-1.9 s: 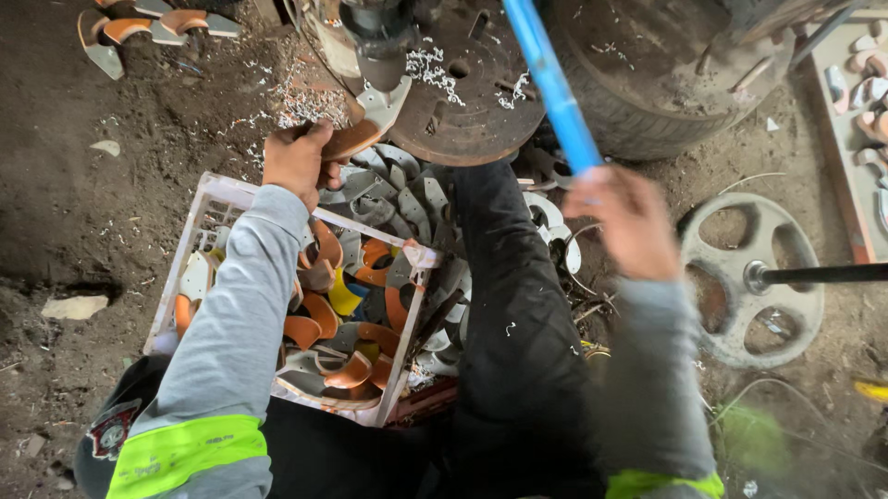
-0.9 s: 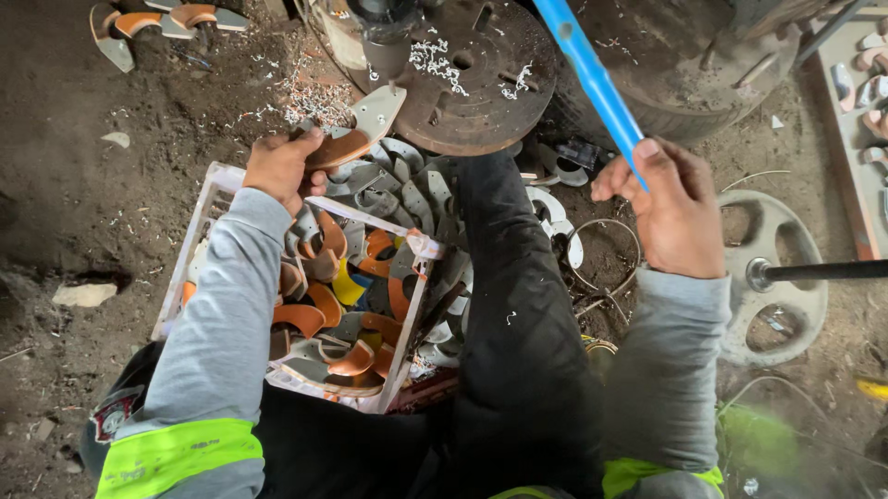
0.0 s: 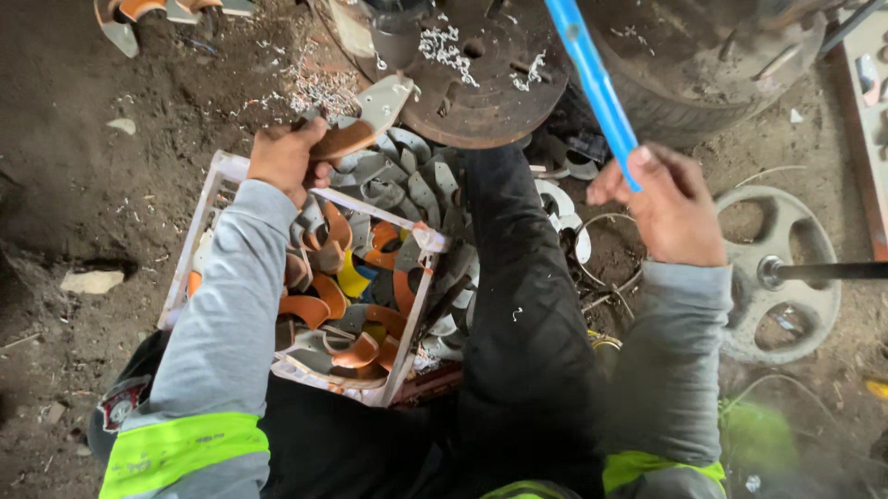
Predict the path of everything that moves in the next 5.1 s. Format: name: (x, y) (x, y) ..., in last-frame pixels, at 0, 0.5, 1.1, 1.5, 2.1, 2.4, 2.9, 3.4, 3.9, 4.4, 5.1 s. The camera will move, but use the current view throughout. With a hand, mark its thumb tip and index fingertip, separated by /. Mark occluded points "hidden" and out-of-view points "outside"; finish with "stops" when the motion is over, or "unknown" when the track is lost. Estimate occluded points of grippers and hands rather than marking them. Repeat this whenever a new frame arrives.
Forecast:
blue drill press lever: (594, 80) (559, 67) (623, 73) (604, 70) (542, 72) (609, 73) (584, 79) (563, 77) (544, 72) (586, 70) (554, 78)
brown curved piece with grey tips: (361, 126) (354, 124) (415, 183) (372, 112) (370, 106) (364, 92) (362, 88) (362, 88) (359, 89) (343, 114) (341, 109)
left hand: (320, 123)/(323, 138) (315, 122)/(315, 137) (386, 181)/(373, 167) (362, 131)/(354, 93) (365, 127)/(358, 88) (358, 118)/(348, 82) (359, 110)/(350, 75) (361, 111)/(350, 75) (358, 113)/(351, 76) (336, 137)/(330, 97) (335, 135)/(328, 94)
right hand: (631, 155)/(604, 177) (601, 148)/(588, 152) (688, 136)/(653, 161) (668, 148)/(634, 178) (567, 151)/(550, 169) (656, 151)/(627, 178) (626, 159)/(600, 186) (602, 161)/(577, 180) (580, 151)/(567, 177) (637, 147)/(609, 175) (580, 155)/(566, 176)

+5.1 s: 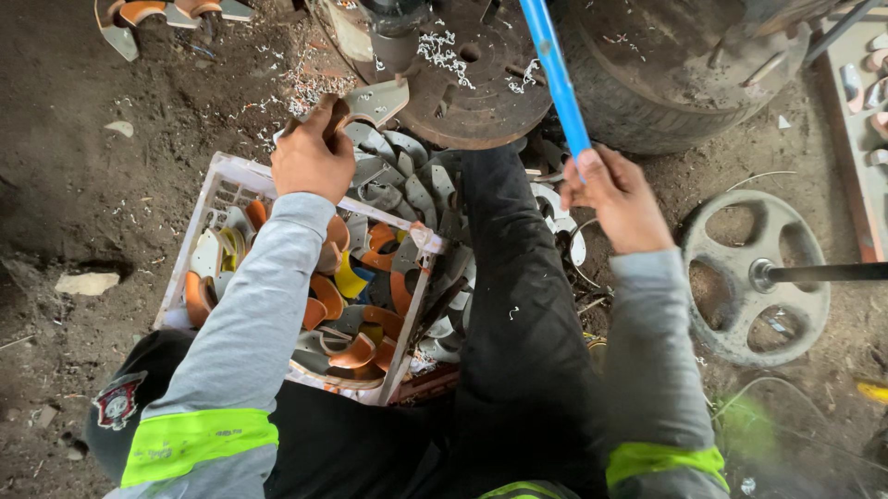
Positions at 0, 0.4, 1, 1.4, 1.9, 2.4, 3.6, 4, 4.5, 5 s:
blue drill press lever: (558, 78) (552, 76) (624, 73) (608, 79) (612, 80) (616, 82) (615, 92) (611, 89) (608, 72) (612, 77)
brown curved piece with grey tips: (346, 108) (346, 108) (370, 185) (417, 244) (415, 264) (429, 351) (475, 351) (454, 322) (404, 153) (388, 121)
left hand: (339, 134)/(332, 92) (339, 134)/(332, 92) (382, 212)/(377, 178) (422, 228)/(415, 231) (412, 213)/(416, 237) (435, 256)/(470, 350) (493, 355)/(531, 330) (462, 347)/(479, 321) (406, 175)/(402, 149) (381, 127)/(382, 116)
right hand: (583, 153)/(568, 174) (574, 148)/(558, 165) (682, 143)/(644, 167) (663, 159)/(632, 187) (667, 162)/(635, 189) (667, 164)/(635, 190) (661, 159)/(632, 186) (660, 157)/(630, 186) (665, 151)/(634, 179) (673, 150)/(636, 181)

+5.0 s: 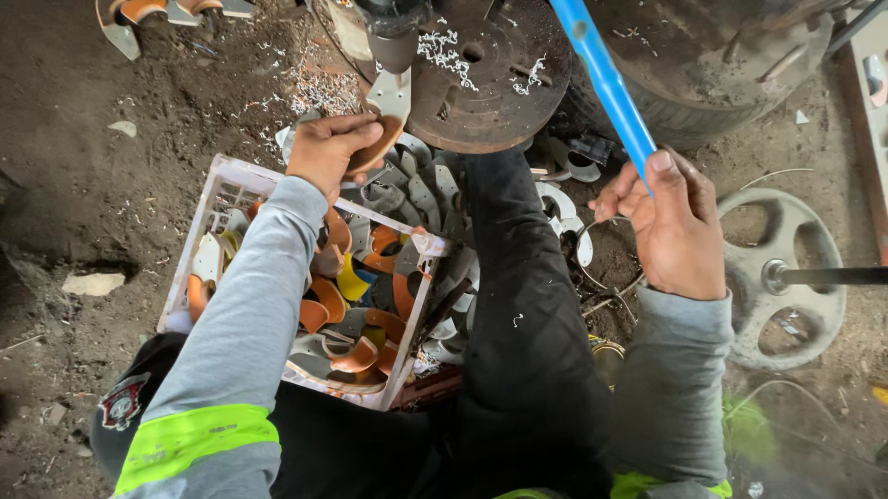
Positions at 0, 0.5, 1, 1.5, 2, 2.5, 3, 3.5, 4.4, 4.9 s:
blue drill press lever: (605, 80) (576, 83) (591, 84) (604, 77) (556, 78) (604, 80) (609, 88) (627, 100) (626, 105) (633, 109)
brown curved piece with grey tips: (383, 122) (385, 120) (383, 120) (379, 136) (379, 135) (379, 140) (435, 233) (509, 314) (280, 364) hidden
left hand: (376, 129)/(378, 117) (377, 123)/(379, 117) (374, 124)/(375, 119) (368, 143)/(373, 142) (368, 143)/(372, 140) (367, 149)/(370, 146) (433, 265)/(433, 245) (508, 328)/(504, 283) (306, 417)/(320, 368) (75, 371)/(41, 369)
right hand: (667, 156)/(630, 186) (612, 165)/(586, 183) (625, 170)/(612, 174) (661, 150)/(626, 182) (580, 148)/(559, 167) (654, 157)/(629, 172) (667, 158)/(630, 185) (674, 164)/(641, 190) (675, 165)/(638, 187) (690, 152)/(647, 181)

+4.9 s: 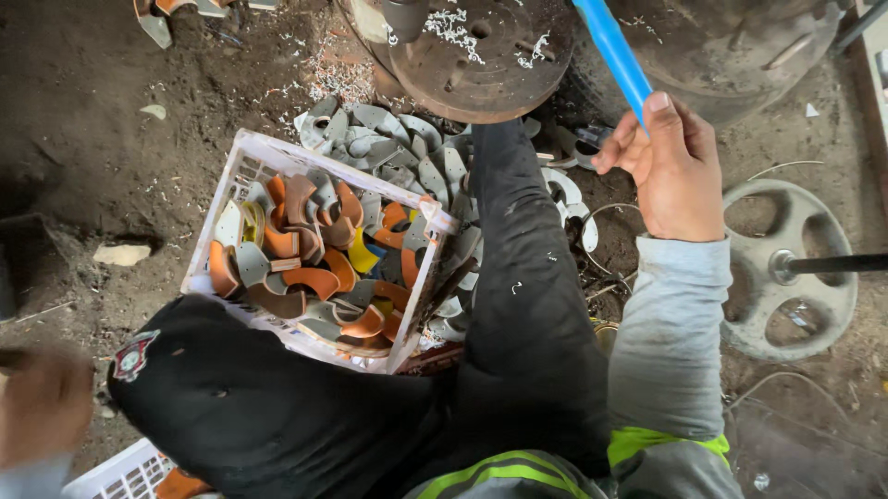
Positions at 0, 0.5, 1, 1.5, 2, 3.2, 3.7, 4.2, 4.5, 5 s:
blue drill press lever: (616, 55) (607, 34) (601, 29) (599, 18) (602, 26) (607, 26) (540, 33) (578, 27) (537, 32) (601, 14)
orange curved piece with grey tips: (361, 323) (382, 305) (374, 186) (399, 102) (409, 77) (407, 81) (406, 76) (405, 77) (402, 77) (390, 75)
left hand: (98, 299)/(69, 297) (377, 322)/(398, 304) (344, 193)/(356, 180) (389, 140)/(398, 91) (395, 111)/(404, 72) (386, 110)/(401, 74) (381, 111)/(400, 73) (384, 112)/(398, 77) (384, 108)/(397, 74) (376, 106)/(387, 68)
right hand: (669, 94)/(631, 128) (659, 93)/(623, 125) (658, 89)/(621, 121) (659, 85)/(621, 119) (658, 91)/(621, 125) (657, 92)/(632, 117) (566, 104)/(553, 122) (615, 104)/(593, 131) (562, 105)/(549, 123) (655, 68)/(627, 117)

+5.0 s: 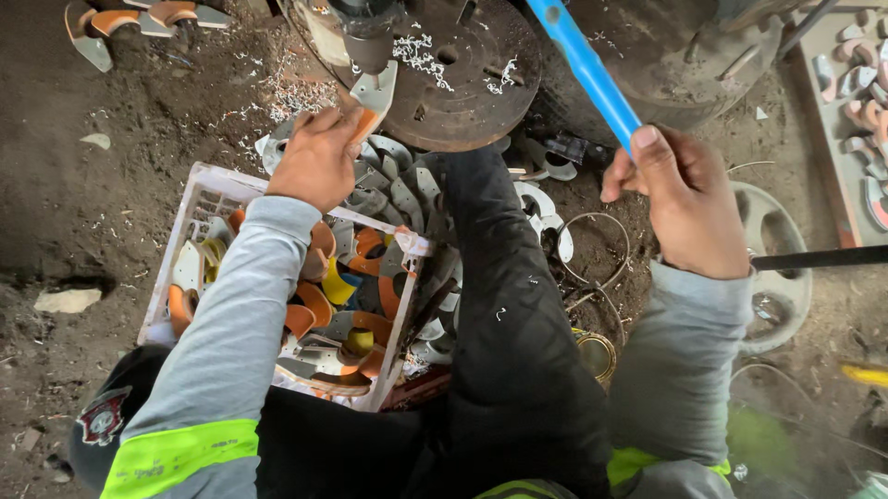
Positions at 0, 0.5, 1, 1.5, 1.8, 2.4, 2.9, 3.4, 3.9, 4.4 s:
blue drill press lever: (587, 69) (535, 78) (597, 79) (523, 76) (606, 66) (547, 81) (524, 77) (543, 81) (603, 72) (593, 77)
orange curved piece with grey tips: (365, 116) (365, 113) (367, 115) (366, 114) (359, 123) (352, 137) (353, 132) (356, 132) (355, 129) (446, 269)
left hand: (352, 149)/(361, 110) (349, 148)/(359, 106) (349, 152)/(361, 111) (347, 147)/(359, 109) (343, 159)/(355, 117) (333, 174)/(344, 135) (319, 169)/(340, 129) (324, 167)/(346, 130) (331, 165)/(346, 129) (420, 248)/(438, 237)
right hand: (645, 127)/(617, 167) (566, 148)/(552, 167) (642, 146)/(616, 170) (550, 140)/(538, 160) (670, 116)/(636, 163) (581, 145)/(563, 171) (540, 133)/(529, 156) (573, 146)/(557, 170) (657, 131)/(634, 170) (650, 128)/(617, 170)

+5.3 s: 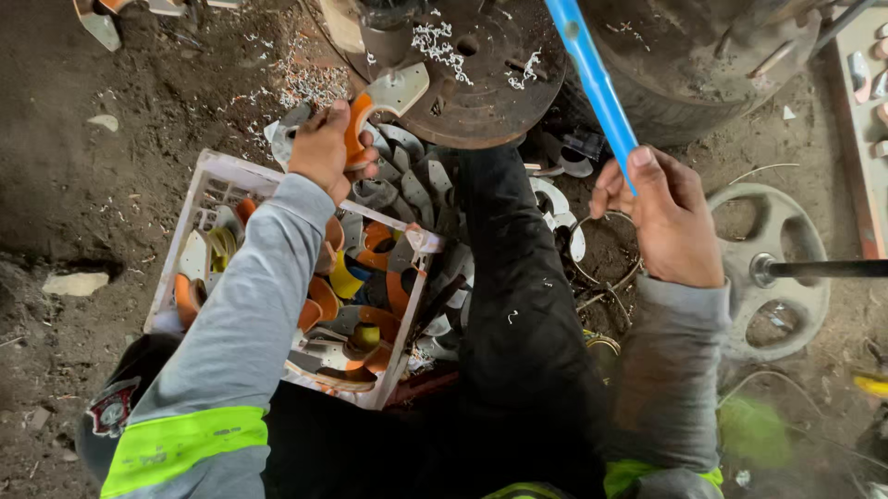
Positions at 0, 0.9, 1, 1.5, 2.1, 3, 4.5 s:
blue drill press lever: (594, 79) (600, 84) (588, 83) (582, 80) (588, 85) (569, 83) (595, 83)
orange curved piece with grey tips: (366, 108) (360, 93) (362, 91) (362, 90) (341, 118) (340, 115) (362, 221)
left hand: (338, 102)/(358, 111) (331, 87)/(353, 100) (332, 86)/(352, 99) (332, 84)/(352, 97) (312, 114)/(325, 121) (313, 111)/(329, 118) (365, 169)/(347, 211)
right hand: (642, 153)/(610, 180) (647, 151)/(613, 184) (627, 155)/(598, 184) (616, 150)/(594, 172) (629, 154)/(604, 187) (597, 155)/(577, 179) (648, 160)/(617, 190)

